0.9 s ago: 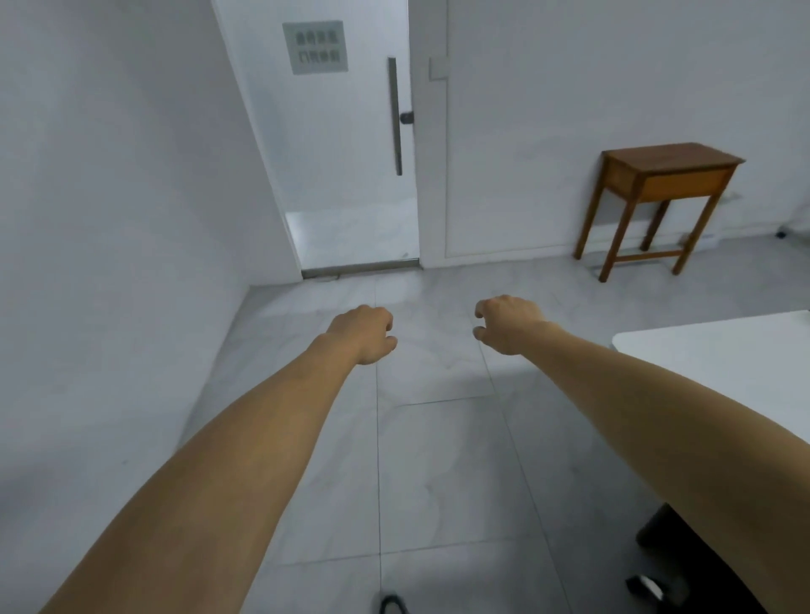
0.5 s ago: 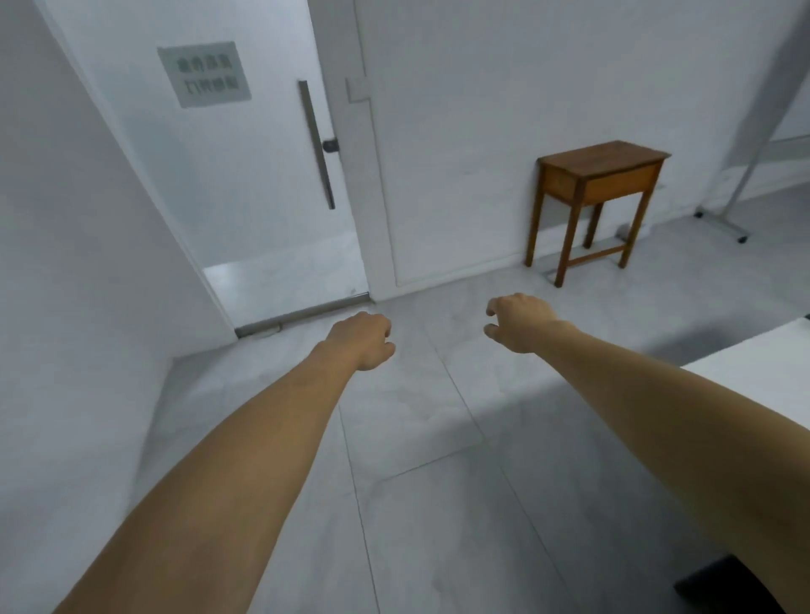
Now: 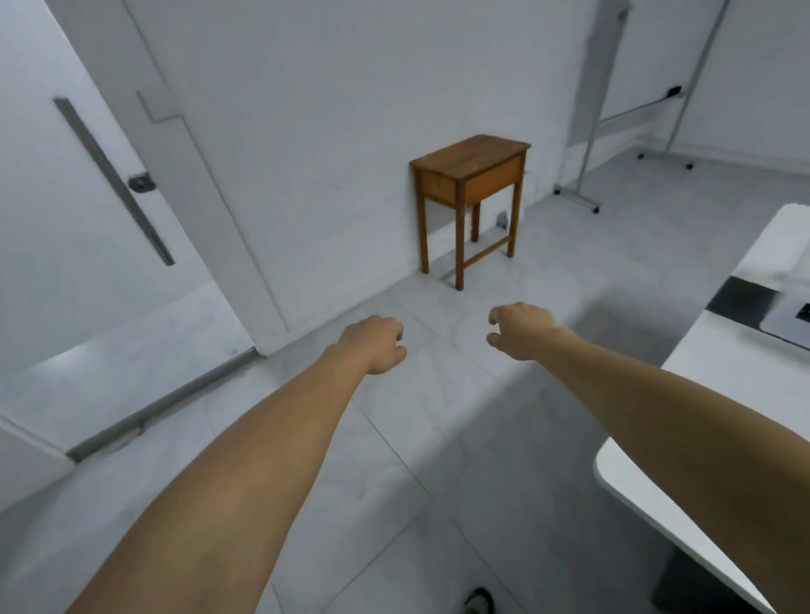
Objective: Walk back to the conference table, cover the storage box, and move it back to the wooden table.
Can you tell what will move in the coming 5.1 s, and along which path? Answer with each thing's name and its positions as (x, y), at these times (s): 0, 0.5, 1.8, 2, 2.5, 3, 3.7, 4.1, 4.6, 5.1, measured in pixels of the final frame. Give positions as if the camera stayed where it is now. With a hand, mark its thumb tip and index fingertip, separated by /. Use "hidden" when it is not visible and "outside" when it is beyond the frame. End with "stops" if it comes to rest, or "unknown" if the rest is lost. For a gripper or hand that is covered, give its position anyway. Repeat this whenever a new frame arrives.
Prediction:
left hand: (406, 346)/(398, 334) (489, 238)/(486, 235) (782, 209)/(786, 214) outside outside outside outside outside outside outside
right hand: (488, 333)/(494, 322) (561, 243)/(567, 238) outside outside outside outside outside outside outside outside

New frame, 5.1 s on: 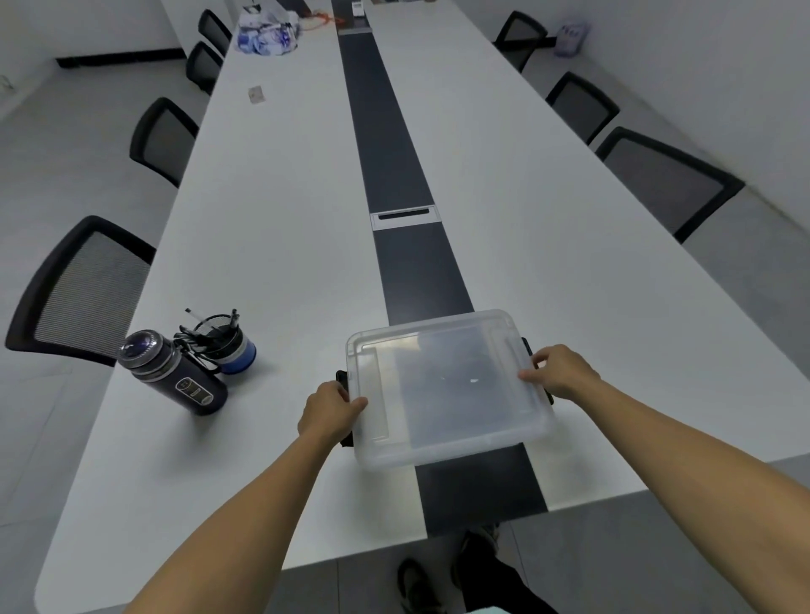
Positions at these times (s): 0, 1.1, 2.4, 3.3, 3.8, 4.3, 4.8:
clear plastic storage box with black latches: (448, 396) (438, 390) (346, 404) outside hidden hidden hidden
clear plastic box lid: (444, 385) (438, 379) (328, 383) outside hidden hidden hidden
left hand: (364, 399)/(348, 404) (357, 387)/(345, 398) (209, 456)/(232, 474) unknown
right hand: (519, 373)/(533, 369) (519, 357)/(538, 368) (395, 308)/(411, 304) outside unknown

